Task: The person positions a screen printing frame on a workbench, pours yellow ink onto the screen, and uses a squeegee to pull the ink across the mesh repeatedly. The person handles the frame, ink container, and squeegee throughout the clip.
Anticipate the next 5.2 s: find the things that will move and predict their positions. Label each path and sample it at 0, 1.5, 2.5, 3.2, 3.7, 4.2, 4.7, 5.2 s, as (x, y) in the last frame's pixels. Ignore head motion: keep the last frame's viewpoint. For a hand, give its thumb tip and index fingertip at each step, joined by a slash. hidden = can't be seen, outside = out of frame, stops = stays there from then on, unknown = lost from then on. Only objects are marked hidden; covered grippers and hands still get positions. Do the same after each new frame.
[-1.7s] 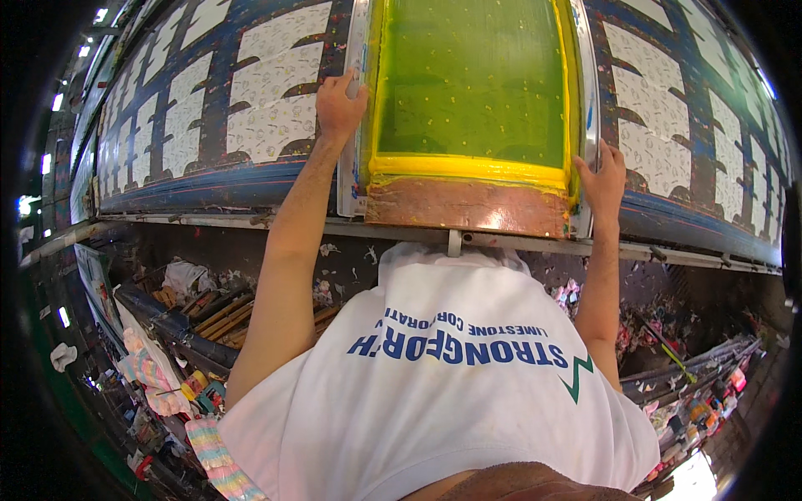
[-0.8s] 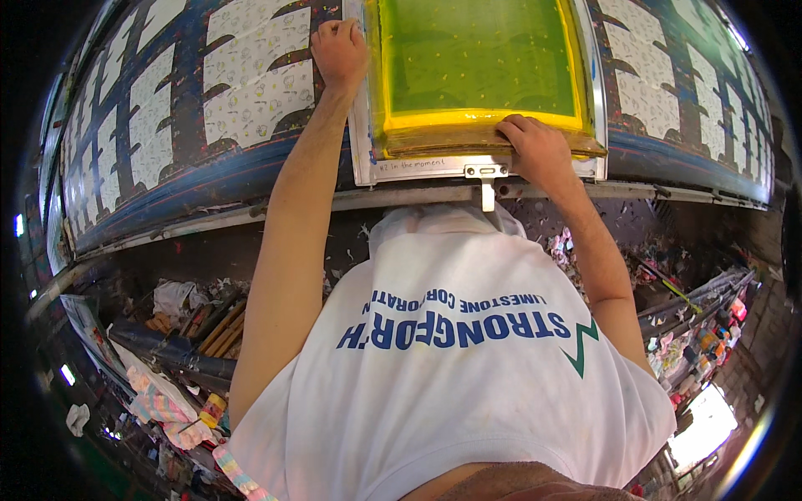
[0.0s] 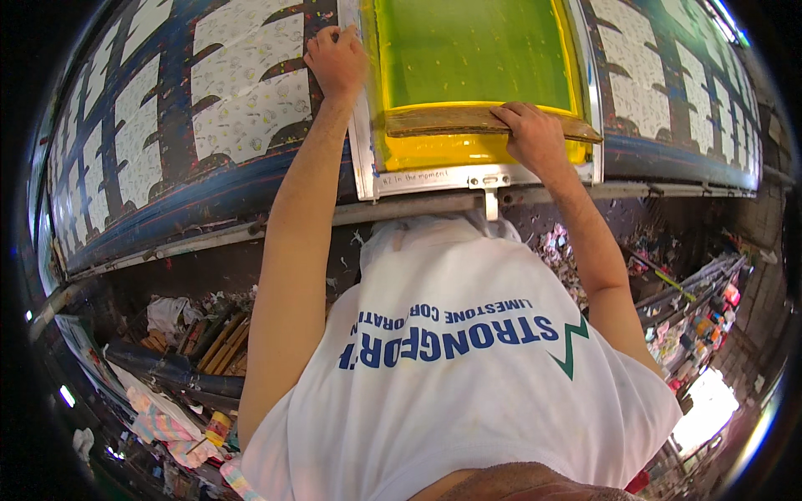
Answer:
aluminium screen printing frame with green mesh: (474, 56) (465, 51) (474, 60) (455, 48) (480, 42) (484, 39) (576, 37) (630, 70)
wooden squeegee: (489, 121) outside (493, 133) (480, 166) (462, 167) (468, 174) (551, 159) (609, 171)
left hand: (351, 38)/(354, 28) (342, 43)/(344, 33) (359, 35)/(351, 25) (339, 38)/(330, 29) (336, 42)/(327, 32) (333, 48)/(322, 37) (435, 12)/outside (547, 40)/(542, 25)
right hand: (513, 127)/(496, 108) outside (510, 141)/(500, 125) (543, 178)/(539, 163) (577, 110)/(587, 100) (583, 110)/(593, 93) (645, 110)/(653, 97) (670, 133)/(674, 120)

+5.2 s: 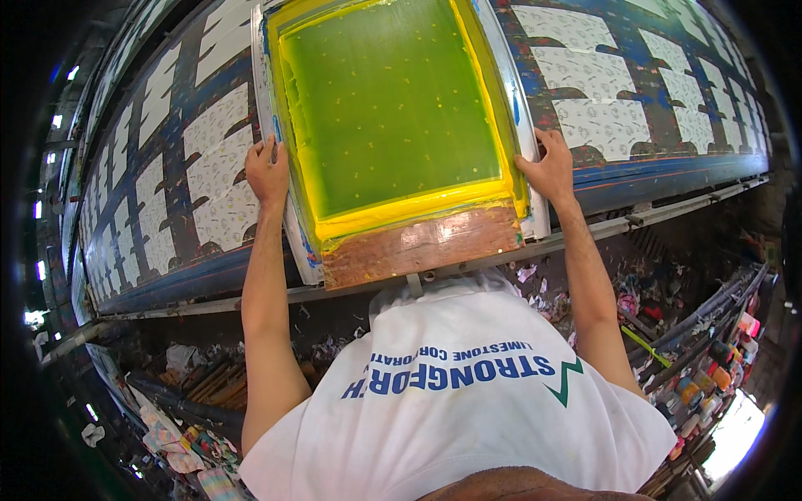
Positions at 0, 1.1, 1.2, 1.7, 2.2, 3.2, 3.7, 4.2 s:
aluminium screen printing frame with green mesh: (391, 110) (405, 130) (405, 127) (410, 129) (402, 128) (394, 117) (401, 129) (411, 133)
wooden squeegee: (422, 244) (418, 238) (419, 228) (424, 218) (417, 186) (384, 2) (388, 68) (425, 212)
left hand: (281, 145)/(271, 134) (297, 136)/(291, 127) (298, 134)/(293, 125) (307, 128)/(298, 117) (307, 130)/(300, 120) (296, 146)/(289, 135) (296, 141)/(289, 130) (303, 129)/(293, 119)
right hand: (521, 156)/(532, 131) (448, 250)/(421, 233) (447, 239)/(418, 218) (449, 220)/(431, 206) (439, 190)/(419, 172) (372, 8)/(375, 4) (394, 69)/(394, 63) (438, 210)/(429, 200)

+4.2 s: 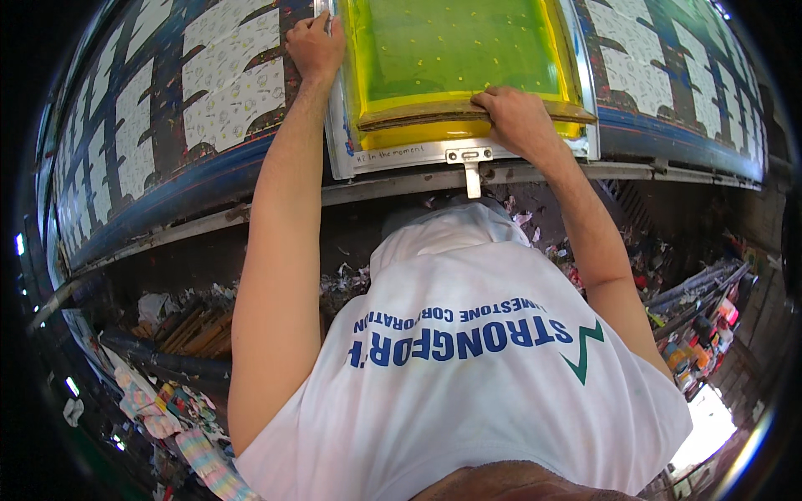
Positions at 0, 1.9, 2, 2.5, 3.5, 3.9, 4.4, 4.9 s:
aluminium screen printing frame with green mesh: (456, 44) (462, 30) (467, 22) (582, 29) (621, 63) (619, 74) (609, 72) (614, 70)
wooden squeegee: (476, 114) (473, 157) (475, 151) (590, 140) (626, 150) (620, 149) (642, 149) (646, 135)
left hand: (337, 21)/(327, 11) (317, 39)/(306, 27) (314, 36)/(303, 24) outside (531, 15)/outside (532, 17)/(521, 3) (544, 23)/(533, 7) (546, 22)/(534, 8)
right hand: (492, 113)/(482, 103) (572, 86)/(582, 76) (578, 78)/(590, 64) (655, 95)/(660, 85) (671, 111)/(676, 100) (668, 110)/(675, 99) (656, 166)/(647, 143) (659, 141)/(654, 126)

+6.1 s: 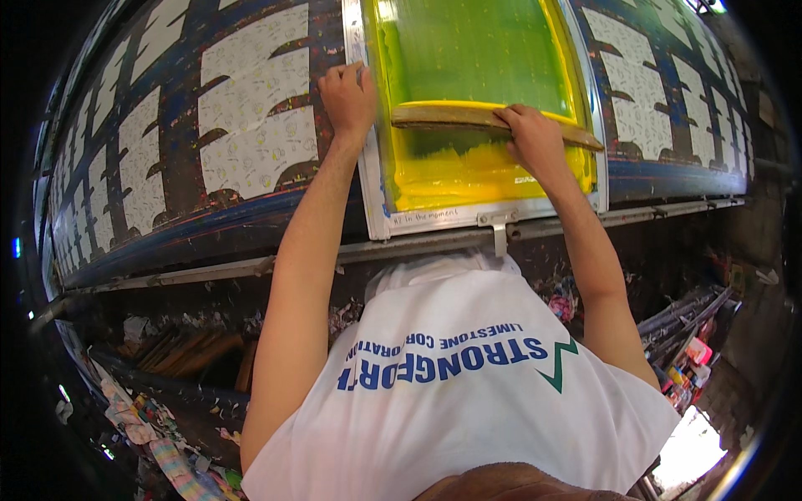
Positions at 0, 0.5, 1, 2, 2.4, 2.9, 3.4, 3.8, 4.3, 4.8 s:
aluminium screen printing frame with green mesh: (476, 81) (467, 75) (468, 75) (482, 93) (478, 93) (463, 85) (481, 76) (487, 71) (565, 64) (630, 94)
wooden squeegee: (499, 120) outside outside (500, 169) (503, 181) (511, 207) (488, 209) (496, 208) (571, 192) (637, 195)
left hand: (366, 70)/(359, 64) (359, 81)/(353, 68) (357, 82)/(351, 69) (369, 67)/(361, 54) (366, 70)/(355, 55) (347, 73)/(340, 58) (345, 80)/(335, 65) (346, 86)/(335, 68) (423, 52)/(413, 32) (555, 70)/(548, 50)
right hand: (516, 139)/(500, 113) outside outside (522, 175)/(503, 157) (522, 183)/(503, 166) (527, 223)/(518, 205) (575, 134)/(588, 121) (585, 134)/(596, 120) (640, 127)/(645, 118) (673, 145)/(677, 136)

